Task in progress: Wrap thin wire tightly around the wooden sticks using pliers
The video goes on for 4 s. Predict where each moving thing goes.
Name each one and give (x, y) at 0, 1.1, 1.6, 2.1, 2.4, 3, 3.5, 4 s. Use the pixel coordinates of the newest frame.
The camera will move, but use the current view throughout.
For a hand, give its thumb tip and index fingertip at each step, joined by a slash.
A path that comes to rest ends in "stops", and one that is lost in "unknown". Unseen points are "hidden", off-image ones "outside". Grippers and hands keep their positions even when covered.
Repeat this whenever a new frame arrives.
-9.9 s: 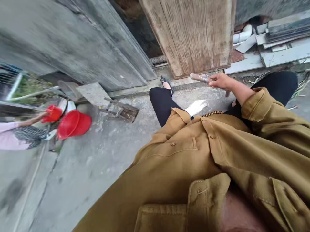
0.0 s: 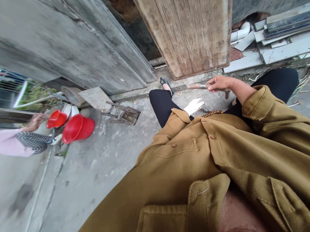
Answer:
wooden stick handle with wire wrapping: (207, 86) (216, 98) (206, 86) (212, 102) (209, 76) (205, 93) (209, 77) (197, 39)
right hand: (205, 91)/(206, 92) (219, 101)/(218, 100) (206, 91)/(204, 92) (215, 108)/(213, 106) (206, 82)/(209, 82) (207, 99)/(206, 98) (209, 81)/(209, 80) (195, 48)/(196, 50)

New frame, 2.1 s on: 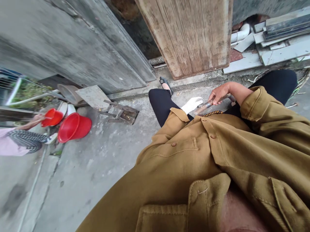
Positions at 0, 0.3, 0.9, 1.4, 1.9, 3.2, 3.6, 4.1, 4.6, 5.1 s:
wooden stick handle with wire wrapping: (212, 102) (209, 77) (205, 94) (209, 77) (197, 40) (195, 38) (208, 69) (195, 56) (201, 79) (206, 53)
right hand: (214, 109)/(213, 107) (206, 82)/(209, 83) (206, 99)/(205, 98) (209, 81)/(209, 80) (195, 49)/(196, 51) (192, 46)/(197, 50) (209, 72)/(210, 72) (194, 62)/(196, 63) (204, 82)/(204, 82) (203, 60)/(206, 60)

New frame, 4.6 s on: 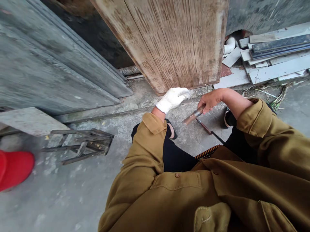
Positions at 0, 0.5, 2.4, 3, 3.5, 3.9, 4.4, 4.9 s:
wooden stick handle with wire wrapping: (201, 110) (204, 78) (207, 105) (211, 67) (203, 113) (204, 78) (201, 89) (209, 107)
thin reddish stick wound with wire: (204, 126) (204, 126) (204, 126) (204, 126) (207, 123) (203, 121) (203, 121) (202, 113)
left hand: (187, 96)/(189, 97) (193, 103)/(192, 107) (193, 103)/(192, 109) (196, 103)/(195, 110) (187, 98)/(186, 103) (197, 106)/(195, 111) (193, 98)/(193, 104) (190, 99)/(189, 104)
right hand: (205, 113)/(205, 112) (201, 85)/(204, 85) (209, 108)/(210, 106) (204, 75)/(208, 78) (206, 124)/(205, 119) (202, 85)/(204, 85) (201, 96)/(204, 94) (212, 111)/(213, 110)

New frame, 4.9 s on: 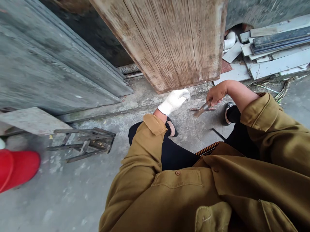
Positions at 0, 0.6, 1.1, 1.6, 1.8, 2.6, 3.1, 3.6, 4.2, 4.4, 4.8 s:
wooden stick handle with wire wrapping: (209, 103) (207, 73) (204, 79) (210, 92) (206, 111) (206, 108) (209, 73) (203, 105) (206, 111) (203, 71) (206, 90)
thin reddish stick wound with wire: (201, 110) (202, 107) (202, 108) (199, 104) (197, 106) (197, 106) (199, 105) (197, 106) (196, 107) stops
left hand: (190, 96)/(188, 101) (195, 103)/(194, 107) (189, 93)/(190, 100) (193, 101)/(192, 106) (186, 95)/(184, 100) (188, 98)/(187, 103) (197, 103)/(195, 109) (186, 94)/(186, 99) (193, 102)/(191, 105) (193, 96)/(193, 101) (193, 100)/(192, 105)
right hand: (213, 108)/(213, 107) (206, 77)/(206, 78) (199, 89)/(204, 89) (210, 95)/(212, 93) (211, 117)/(213, 114) (210, 115)/(210, 112) (208, 79)/(210, 79) (206, 112)/(207, 108) (210, 117)/(211, 114) (201, 81)/(205, 83) (207, 96)/(209, 95)

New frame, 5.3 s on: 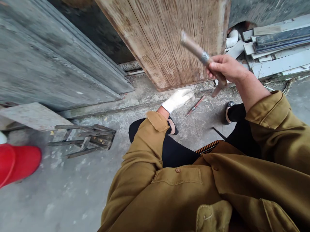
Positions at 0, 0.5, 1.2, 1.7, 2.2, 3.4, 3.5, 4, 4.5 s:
wooden stick handle with wire wrapping: (208, 62) (208, 84) (208, 107) (210, 67) hidden (208, 73) (208, 88) (203, 75) (203, 83)
thin reddish stick wound with wire: (195, 106) (195, 106) (195, 106) (199, 101) (191, 103) (193, 107) stops
left hand: (193, 95)/(192, 100) (189, 93)/(188, 98) (193, 99)/(192, 102) (197, 101)/(195, 107) (190, 95)/(189, 99) (196, 102)/(195, 106) (195, 102)/(194, 105) (192, 94)/(191, 99) (189, 94)/(189, 98)

